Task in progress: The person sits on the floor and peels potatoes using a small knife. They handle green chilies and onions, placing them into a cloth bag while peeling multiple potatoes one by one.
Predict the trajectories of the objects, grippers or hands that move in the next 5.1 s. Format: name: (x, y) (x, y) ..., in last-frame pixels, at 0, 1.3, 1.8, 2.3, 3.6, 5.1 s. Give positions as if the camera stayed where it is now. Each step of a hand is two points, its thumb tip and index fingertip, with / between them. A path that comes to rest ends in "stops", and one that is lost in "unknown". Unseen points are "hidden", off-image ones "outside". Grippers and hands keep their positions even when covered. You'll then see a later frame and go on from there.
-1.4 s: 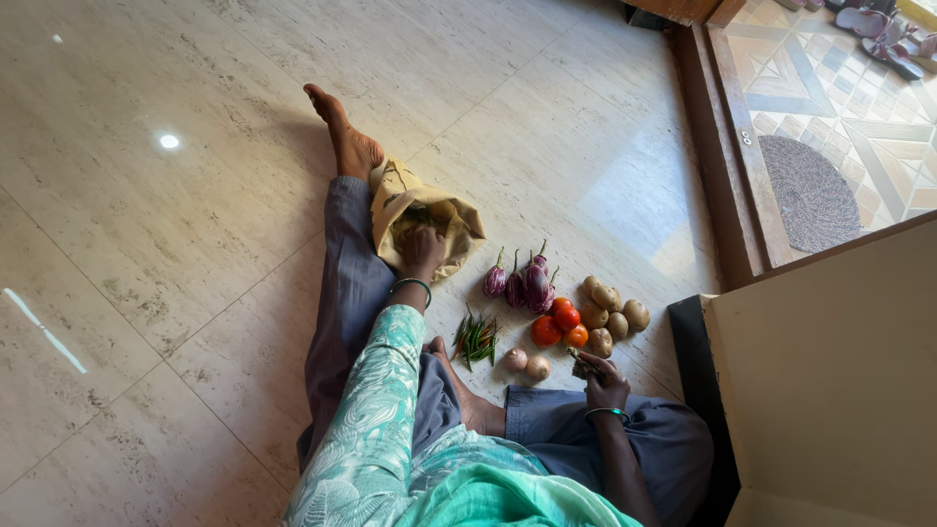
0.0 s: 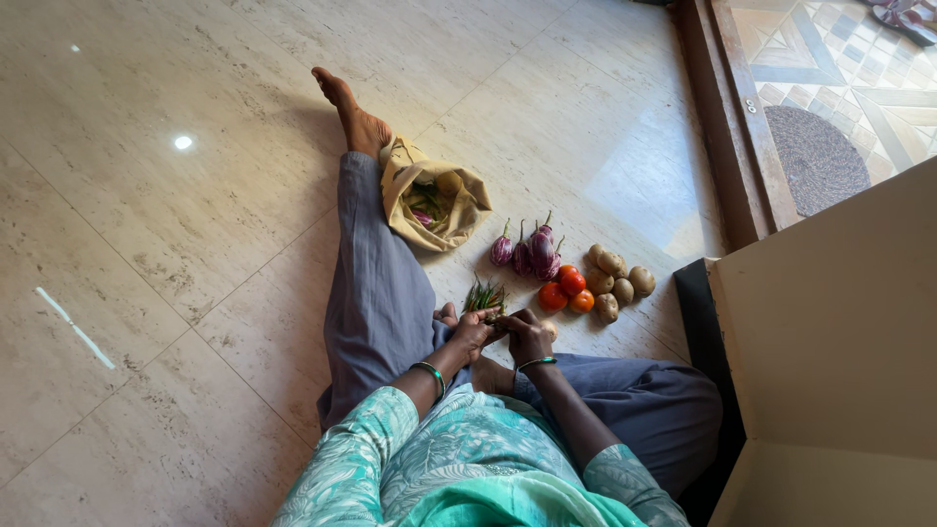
bunch of green bean pods: (504, 324) (509, 316) (511, 317) (500, 320) (502, 316) (553, 303)
left hand: (503, 327)/(504, 303) (511, 326)/(504, 290) (508, 330)/(507, 304) (509, 325)/(509, 304) (506, 323)/(506, 302) (493, 315)/(483, 305)
right hand: (511, 327)/(499, 318) (519, 321)/(505, 310) (523, 322)/(510, 311) (512, 329)/(497, 318) (515, 324)/(501, 311) (559, 314)/(552, 294)

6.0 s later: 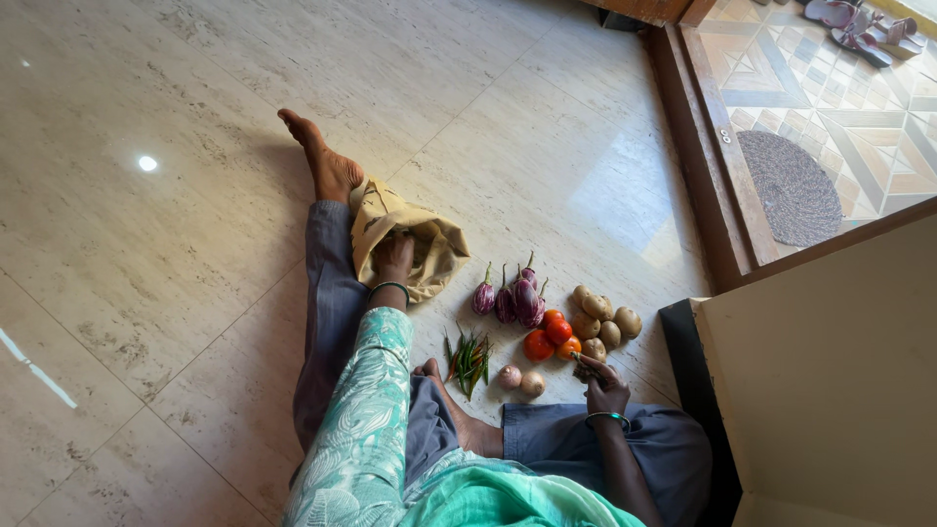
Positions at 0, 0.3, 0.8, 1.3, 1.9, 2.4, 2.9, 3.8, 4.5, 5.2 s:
bunch of green bean pods: (584, 367) (585, 370) (568, 375) (473, 380) (483, 388) (486, 390) (487, 391) (487, 391) (488, 396) (496, 393)
small handful of green chilies: hidden hidden (410, 267) (456, 373) (471, 384) (471, 383) (473, 385) (474, 385) (474, 382) (480, 388)
left hand: (409, 237)/(406, 241) (402, 236)/(404, 239) (422, 268)/(422, 262) (472, 377)/(468, 359) (491, 395)/(491, 377) (492, 396)/(486, 369) (494, 402)/(489, 372) (499, 405)/(491, 372) (496, 400)/(489, 370) (503, 408)/(501, 374)
right hand: (591, 377)/(585, 355) (589, 374)/(586, 356) (571, 378)/(568, 361) (481, 389)/(473, 374) (492, 386)/(487, 378) (499, 391)/(486, 387) (503, 393)/(488, 387) (505, 390)/(489, 383) (496, 396)/(484, 391) (504, 390)/(495, 384)

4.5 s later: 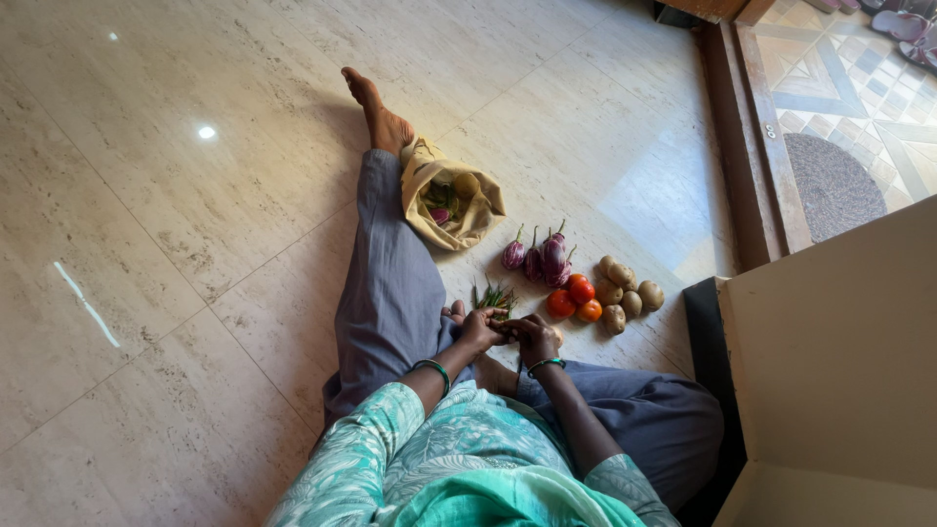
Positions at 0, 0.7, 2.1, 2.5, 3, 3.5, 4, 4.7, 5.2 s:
bunch of green bean pods: (509, 329) (517, 327) (569, 318) (567, 317) (562, 317) (560, 319) (556, 320) (512, 324) (517, 327)
small handful of green chilies: hidden hidden hidden hidden (437, 183) (444, 197) (461, 244) (501, 326) (506, 329)
left hand: (516, 336)/(513, 310) (521, 344)/(524, 314) (456, 218)/(455, 203) (464, 198)/(453, 192) (448, 179)/(437, 173) (448, 197)/(450, 190) (472, 244)/(470, 239) (519, 336)/(523, 321) (524, 345)/(530, 320)
right hand: (517, 330)/(506, 324) (525, 327)/(517, 319) (569, 315)/(569, 303) (569, 316)/(569, 305) (565, 319)/(565, 308) (563, 320)/(564, 308) (559, 322)/(561, 311) (521, 327)/(520, 317) (530, 325)/(527, 317)

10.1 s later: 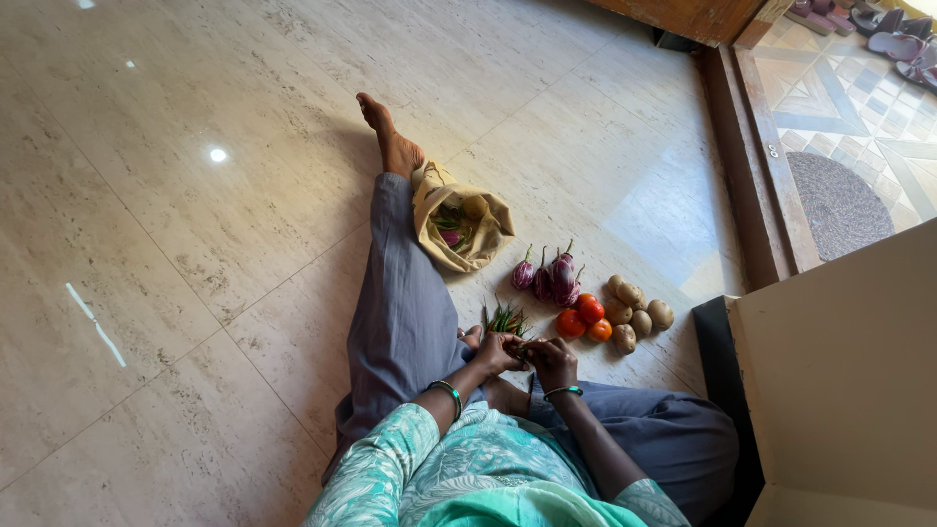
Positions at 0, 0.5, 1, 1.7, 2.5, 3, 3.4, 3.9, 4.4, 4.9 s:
bunch of green bean pods: (527, 351) (526, 352) (517, 357) (522, 352) (576, 329) (603, 342) (599, 342) (605, 332) (607, 323) (607, 315)
left hand: (532, 365)/(534, 343) (530, 363)/(535, 344) (526, 367)/(528, 348) (527, 356)/(531, 337) (521, 346)/(519, 334) (520, 348)/(514, 342) (508, 315)/(504, 311) (464, 222)/(465, 206) (460, 215)/(463, 200) (459, 214)/(463, 204)
right hand: (531, 351)/(530, 344) (524, 356)/(524, 348) (517, 361)/(515, 354) (520, 356)/(518, 346) (573, 331)/(573, 324) (603, 340)/(607, 334) (599, 338)/(602, 332) (605, 325)/(608, 320) (608, 316)/(609, 311) (606, 314)/(608, 308)

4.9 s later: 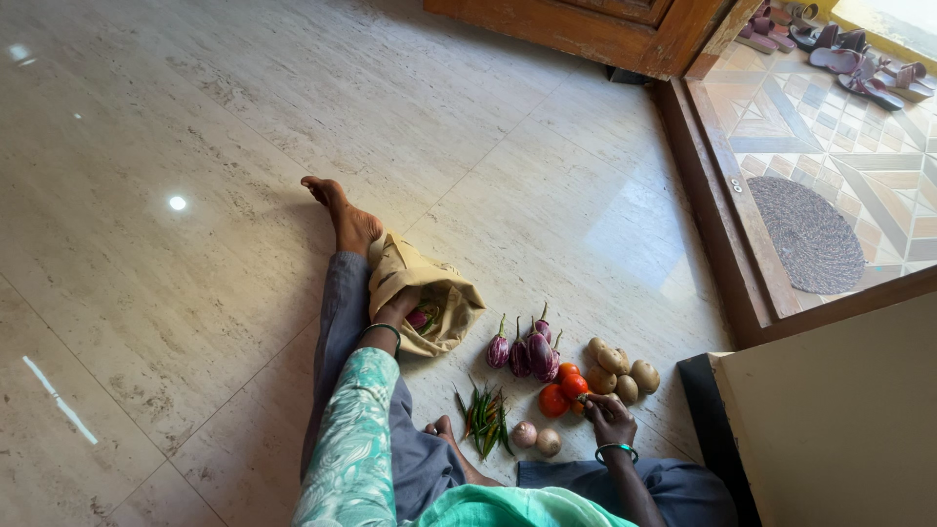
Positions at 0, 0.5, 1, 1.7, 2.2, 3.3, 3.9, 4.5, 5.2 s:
yellow cloth bag: (425, 297) (424, 292) (427, 293) (422, 295) (394, 292) (401, 311) stops
bunch of green bean pods: (587, 401) (583, 400) (584, 398) (587, 402) (591, 409) (584, 418) (526, 446) (520, 451) (518, 448)
round brown potato: hidden hidden hidden hidden (392, 277) (485, 452) (507, 446) (502, 447) (498, 441)
left hand: (419, 297)/(422, 284) (416, 293)/(418, 282) (434, 284)/(436, 279) (415, 294)/(412, 280) (400, 267)/(396, 254) (474, 434)/(483, 427) (509, 437)/(509, 414) (501, 443)/(503, 421) (486, 431)/(488, 407)
right hand: (586, 400)/(587, 392) (584, 398)/(586, 391) (586, 397)/(587, 391) (590, 401)/(591, 394) (591, 404)/(596, 397) (590, 423)/(594, 408) (534, 459)/(531, 436) (526, 461)/(518, 436) (524, 466)/(519, 435)

